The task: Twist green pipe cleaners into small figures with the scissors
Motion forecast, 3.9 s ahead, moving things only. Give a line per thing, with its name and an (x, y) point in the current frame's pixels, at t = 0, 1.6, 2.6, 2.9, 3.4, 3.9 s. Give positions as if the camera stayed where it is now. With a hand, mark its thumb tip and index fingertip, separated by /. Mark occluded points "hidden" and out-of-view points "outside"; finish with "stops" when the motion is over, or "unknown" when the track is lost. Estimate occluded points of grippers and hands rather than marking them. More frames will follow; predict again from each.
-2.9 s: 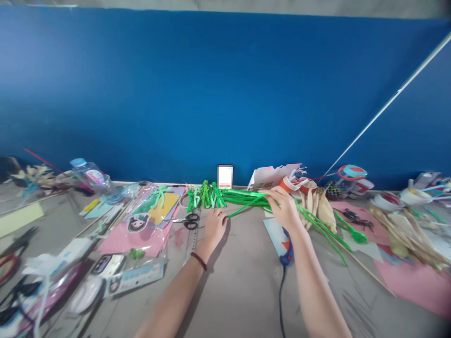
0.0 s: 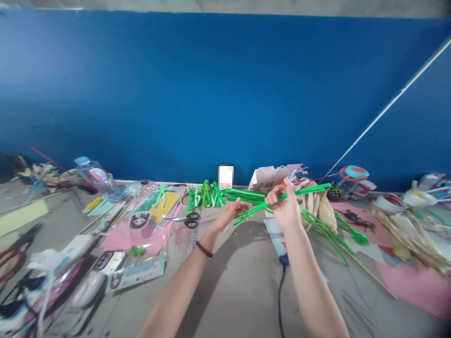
single green pipe cleaner: hidden (215, 193) (246, 205) (244, 204) (231, 227) (221, 236)
small bunch of green pipe cleaners: (282, 198) (258, 198) hidden hidden hidden hidden
left hand: (251, 200)/(262, 208) (218, 217)/(219, 212) (230, 221)/(233, 220) (222, 215)/(223, 213) (221, 215)/(221, 215) (228, 219)/(229, 218)
right hand: (300, 182)/(287, 191) (267, 202)/(260, 200) (273, 192)/(270, 191) (285, 190)/(283, 186) (262, 204)/(261, 203) (245, 218)/(243, 216)

